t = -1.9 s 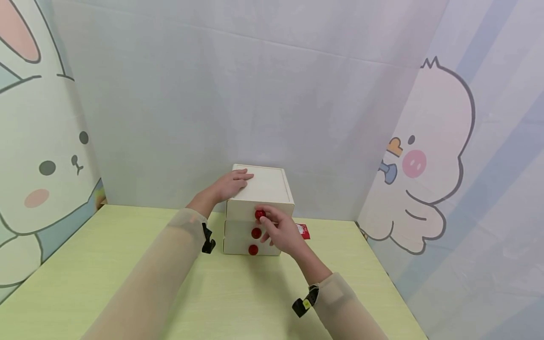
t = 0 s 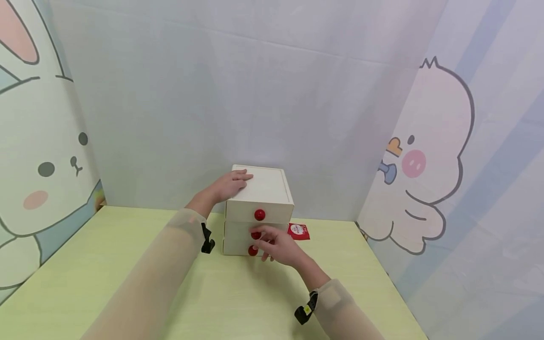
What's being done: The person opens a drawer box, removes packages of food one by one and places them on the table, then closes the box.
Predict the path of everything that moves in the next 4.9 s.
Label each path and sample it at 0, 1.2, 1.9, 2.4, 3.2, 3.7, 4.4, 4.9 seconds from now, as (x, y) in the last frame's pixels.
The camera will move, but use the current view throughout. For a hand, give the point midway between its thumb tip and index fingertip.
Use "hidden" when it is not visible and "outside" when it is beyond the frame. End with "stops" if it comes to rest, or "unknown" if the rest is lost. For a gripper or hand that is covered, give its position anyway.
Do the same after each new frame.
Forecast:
white middle drawer with red knob: (248, 231) (249, 233) (248, 235) (249, 239) (251, 241) (252, 244) (254, 247) (254, 249)
right hand: (250, 243) (249, 242) (249, 248) (249, 252) (249, 256) (250, 262) (250, 267) (250, 271)

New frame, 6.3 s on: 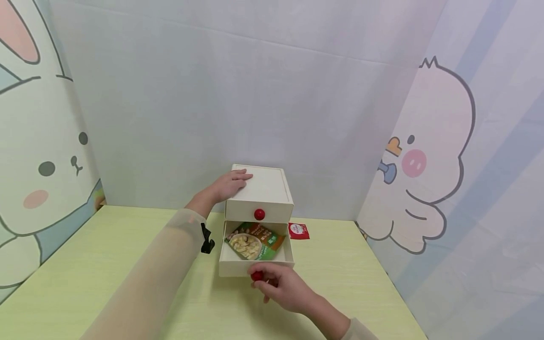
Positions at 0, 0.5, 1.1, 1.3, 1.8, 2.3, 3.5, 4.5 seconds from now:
right hand: (249, 286) (250, 291) (249, 297) (249, 299) (250, 303) (249, 307) (255, 286) (260, 259)

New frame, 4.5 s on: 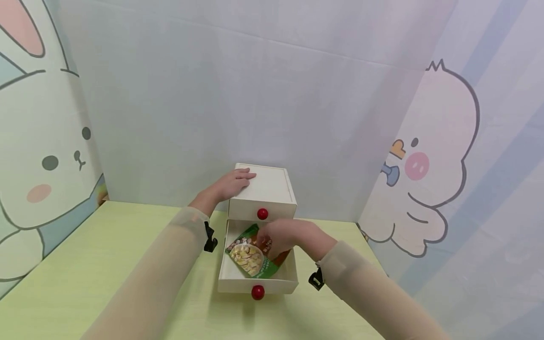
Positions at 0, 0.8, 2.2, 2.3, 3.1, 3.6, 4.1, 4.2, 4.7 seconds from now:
green and brown soup packet: (256, 252) (256, 252) (262, 232) (263, 229) (283, 217) (317, 211) (338, 223) (340, 226) (338, 240)
right hand: (263, 259) (267, 266) (274, 233) (275, 229) (300, 205) (332, 196) (347, 213) (348, 217) (347, 235)

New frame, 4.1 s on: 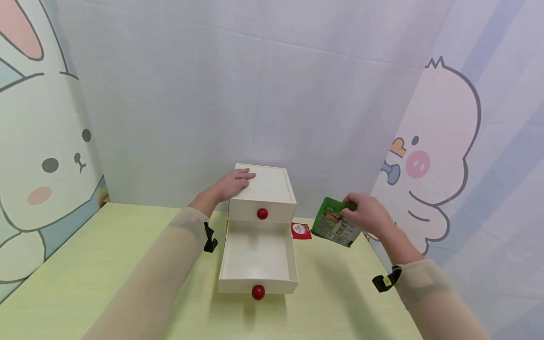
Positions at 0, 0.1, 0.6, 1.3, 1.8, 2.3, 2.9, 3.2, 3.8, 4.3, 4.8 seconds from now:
green and brown soup packet: (337, 222) (339, 226) (338, 240) (333, 250) (332, 250) (331, 249) (330, 241) (328, 238) (327, 234) stops
right hand: (347, 212) (348, 216) (348, 234) (346, 267) (335, 270) (333, 263) (332, 253) (330, 250) (328, 246) stops

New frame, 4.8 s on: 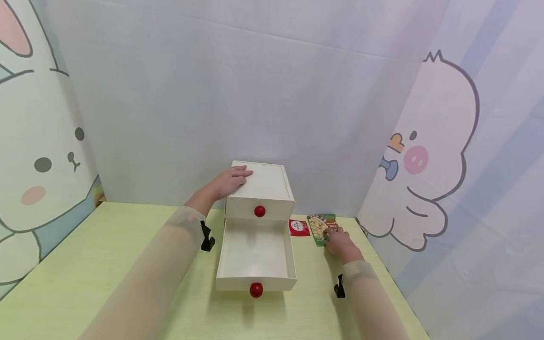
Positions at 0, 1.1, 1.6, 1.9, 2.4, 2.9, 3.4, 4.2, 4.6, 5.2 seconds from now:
right hand: (325, 241) (315, 231) (303, 235) (291, 244) (270, 271) (258, 297) (251, 315) (247, 308) (247, 303) (247, 297)

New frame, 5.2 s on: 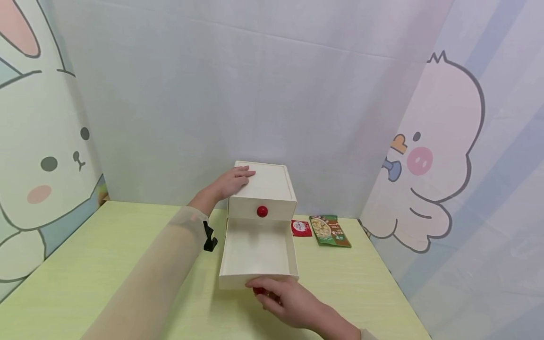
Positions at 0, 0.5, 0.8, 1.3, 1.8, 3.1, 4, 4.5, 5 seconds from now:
white middle drawer with red knob: (258, 255) (257, 251) (258, 249) (258, 247) (258, 243) (255, 233) (248, 228) stops
right hand: (249, 297) (249, 289) (249, 285) (248, 278) (250, 269) (250, 248) (251, 238) stops

